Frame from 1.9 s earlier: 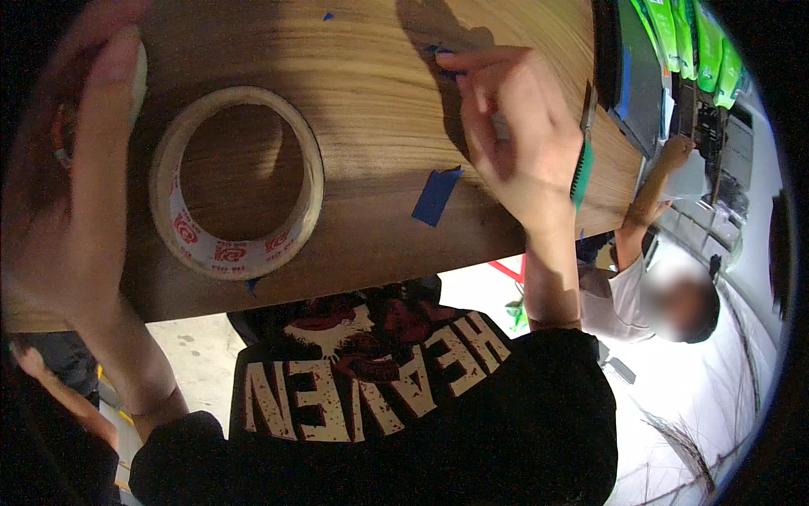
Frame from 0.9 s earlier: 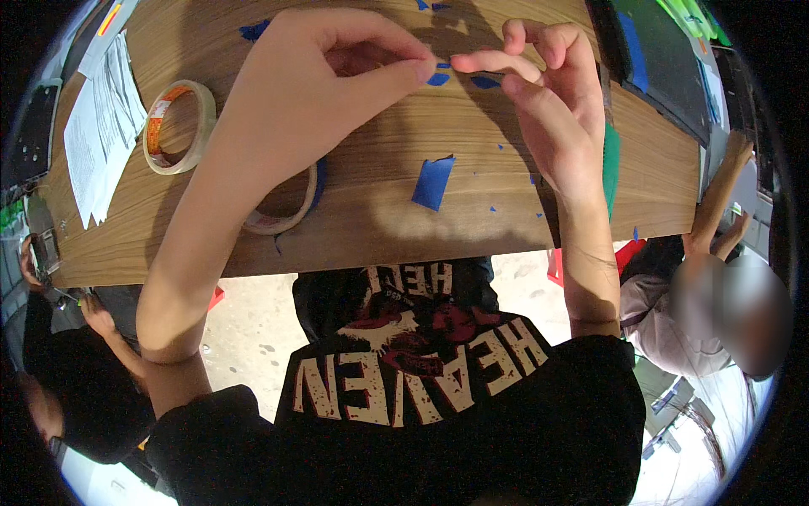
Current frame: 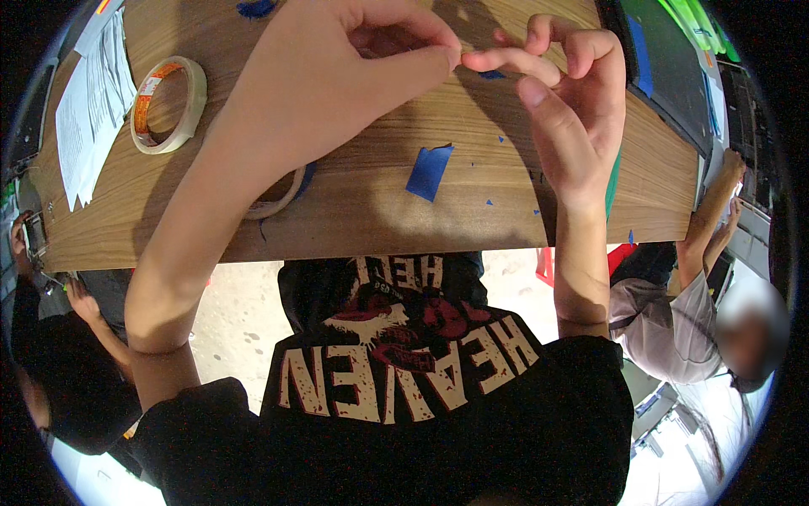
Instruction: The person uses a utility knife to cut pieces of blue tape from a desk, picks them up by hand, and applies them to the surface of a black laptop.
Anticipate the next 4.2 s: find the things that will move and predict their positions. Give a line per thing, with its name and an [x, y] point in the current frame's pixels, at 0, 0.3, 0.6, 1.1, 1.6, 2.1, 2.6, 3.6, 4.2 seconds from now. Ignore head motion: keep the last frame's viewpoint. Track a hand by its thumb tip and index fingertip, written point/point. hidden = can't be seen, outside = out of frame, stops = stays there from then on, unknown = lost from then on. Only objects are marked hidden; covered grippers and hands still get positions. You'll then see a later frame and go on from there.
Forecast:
left hand: [453, 61]/[447, 64] [453, 62]/[451, 62] [461, 56]/[459, 57] [490, 79]/[465, 75] [475, 92]/[446, 74] [480, 93]/[459, 79] [464, 81]/[464, 66] [478, 74]/[471, 64] [496, 79]/[495, 66]
right hand: [521, 87]/[566, 62] [534, 86]/[582, 64] [542, 85]/[586, 63] [498, 91]/[505, 70] [500, 110]/[511, 84] [504, 107]/[512, 91] [505, 76]/[533, 65] [537, 103]/[528, 64] [532, 97]/[621, 77]

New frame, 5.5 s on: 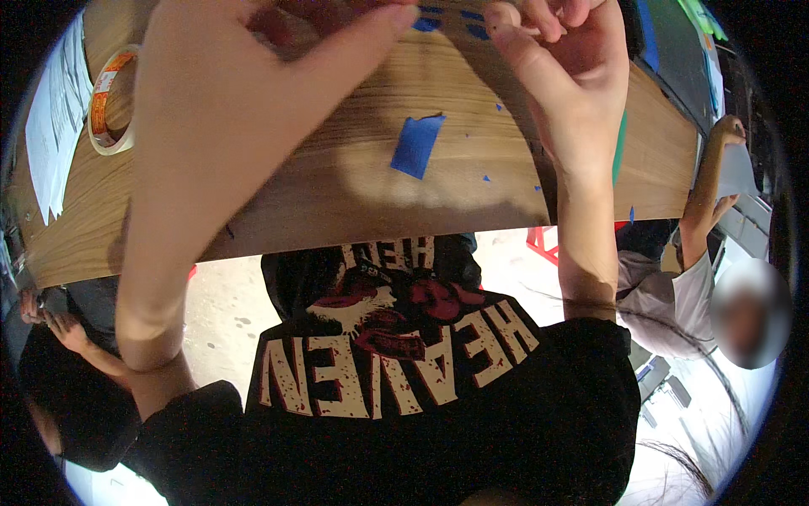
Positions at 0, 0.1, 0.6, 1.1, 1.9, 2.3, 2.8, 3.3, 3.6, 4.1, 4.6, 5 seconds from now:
left hand: [412, 15]/outside [377, 1]/outside outside outside outside [302, 16]/[292, 6] [308, 19]/[325, 7] [327, 49]/[344, 41] [341, 49]/[351, 37] [324, 108]/[353, 85] [339, 71]/[355, 87] outside
right hand: [503, 39]/[579, 22] [494, 43]/[563, 21] [468, 25]/[482, 9] [459, 31]/[457, 11] [476, 87]/[461, 65] [409, 93]/[401, 64] [395, 102]/[433, 79] [412, 133]/[461, 89] [451, 151]/[512, 118] [496, 246]/[546, 201] [518, 204]/[546, 170] [485, 135]/[483, 116]

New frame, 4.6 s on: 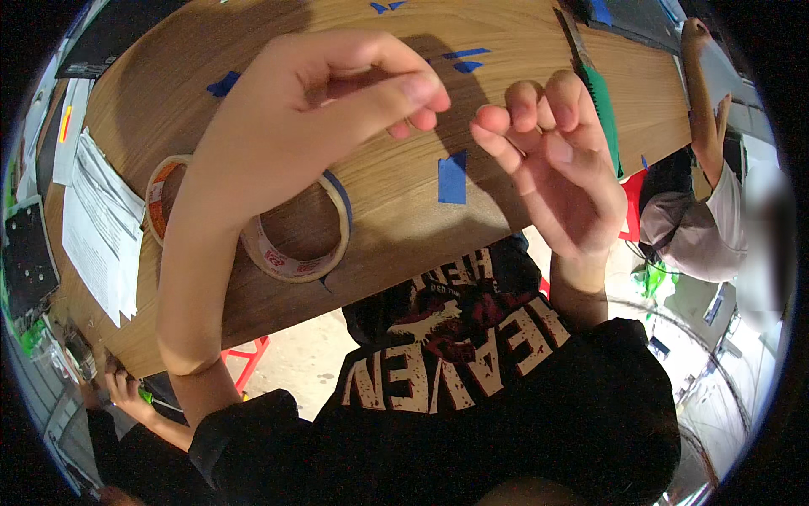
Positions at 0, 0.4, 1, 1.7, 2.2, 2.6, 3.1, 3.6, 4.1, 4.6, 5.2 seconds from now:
left hand: [424, 92]/[429, 103] [334, 33]/[360, 31] [304, 74]/[320, 49] [299, 72]/[312, 44] [340, 81]/[365, 76] [334, 76]/[364, 72] [321, 79]/[370, 76] [321, 86]/[372, 75] [320, 84]/[373, 74] [324, 85]/[379, 79] [332, 92]/[379, 77]
right hand: [560, 149]/[568, 123] [517, 119]/[511, 104] [418, 131]/[401, 95] [409, 143]/[394, 92] [417, 138]/[408, 96] [408, 142]/[392, 97] [444, 97]/[443, 88] [415, 126]/[404, 94] [418, 119]/[407, 85] [427, 104]/[437, 72] [427, 100]/[429, 70]

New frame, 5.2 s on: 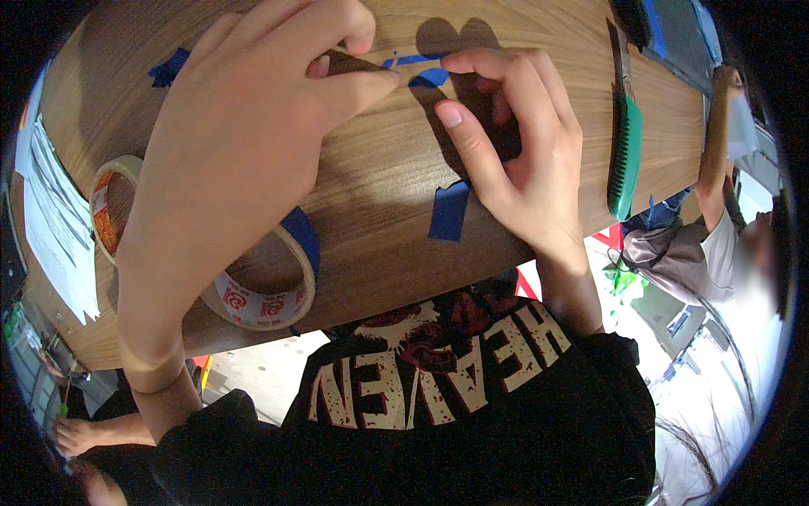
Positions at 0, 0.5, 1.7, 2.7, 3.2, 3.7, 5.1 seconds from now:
green utility knife: [626, 130] [626, 130] [626, 130] [626, 130] [626, 130] [635, 109] [635, 102]
rectangular piece of blue tape: [447, 211] [447, 211] [447, 211] [447, 211] [447, 211] [456, 205] [478, 206]
left hand: [323, 84]/[393, 68] [318, 62]/[406, 39] [302, 254]/[193, 283] [254, 281]/[199, 249] [258, 272]/[214, 267] [438, 210]/[438, 182] [463, 204]/[471, 177]
right hand: [450, 106]/[461, 69] [452, 104]/[460, 74] [656, 187]/[657, 167] [670, 199]/[678, 186] [629, 164]/[654, 148] [629, 146]/[650, 135] [634, 137]/[657, 101]

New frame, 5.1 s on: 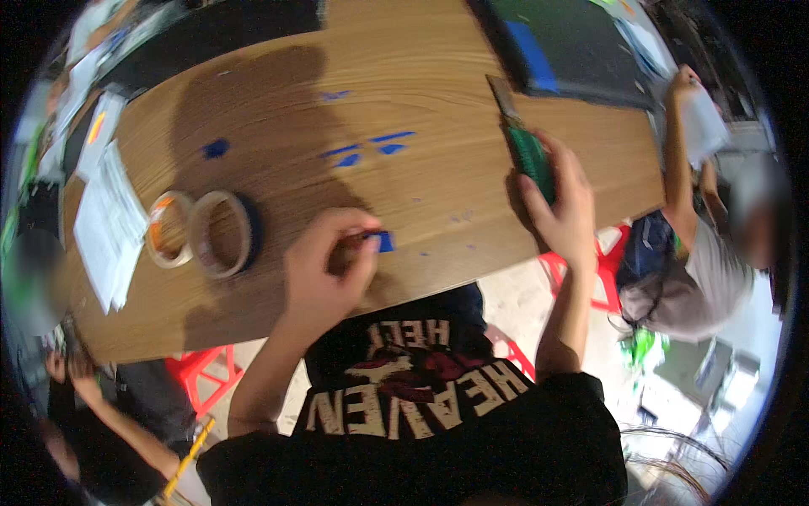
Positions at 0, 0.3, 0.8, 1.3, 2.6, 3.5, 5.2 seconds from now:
green utility knife: [525, 145] [588, 195] [576, 199] [575, 194] [561, 206] [530, 214] [481, 155]
rectangular piece of blue tape: [382, 240] [395, 226] [386, 231] [357, 239] [363, 246] stops
left hand: [374, 241]/[369, 218] [387, 230]/[383, 203] [384, 261]/[387, 242] [362, 276]/[375, 250] [495, 502]/[526, 483] [538, 460]/[537, 453] [470, 186]/[451, 165]
right hand: [534, 176]/[545, 136] [617, 212]/[604, 160] [606, 205]/[575, 166] [593, 247]/[585, 171] [578, 237]/[564, 183] [532, 238]/[531, 193] [538, 207]/[577, 140]

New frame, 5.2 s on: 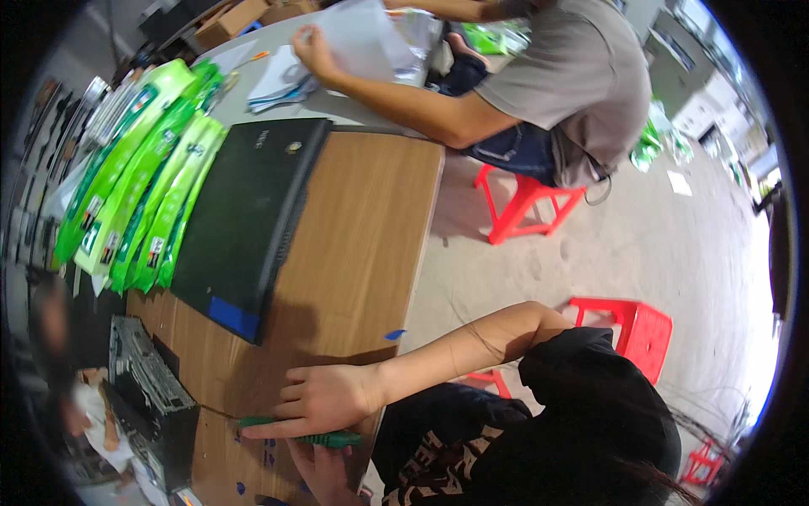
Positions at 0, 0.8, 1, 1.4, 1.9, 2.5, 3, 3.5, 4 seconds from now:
green utility knife: [281, 428] [311, 444] [305, 447] [280, 489] outside outside outside [315, 461] [287, 435]
white sheet of paper: [356, 40] [359, 32] [330, 3] [262, 318] [349, 385] [322, 404] [333, 395] stops
rectangular piece of blue tape: [313, 492] [313, 492] [313, 492] [313, 492] [313, 492] [313, 492] [316, 496] [331, 440] [325, 421]
left hand: [300, 439]/[299, 414] [354, 438]/[331, 421] [345, 439]/[324, 422] [304, 478]/[299, 476] outside outside outside [336, 477]/[326, 456] [314, 447]/[309, 427]
right hand: [312, 430]/[253, 425] [364, 22]/[384, 14] outside [323, 417]/[299, 374] [335, 396]/[310, 362] [311, 416]/[287, 407] [319, 484]/[309, 482] [336, 422]/[328, 421] [323, 408]/[318, 402]

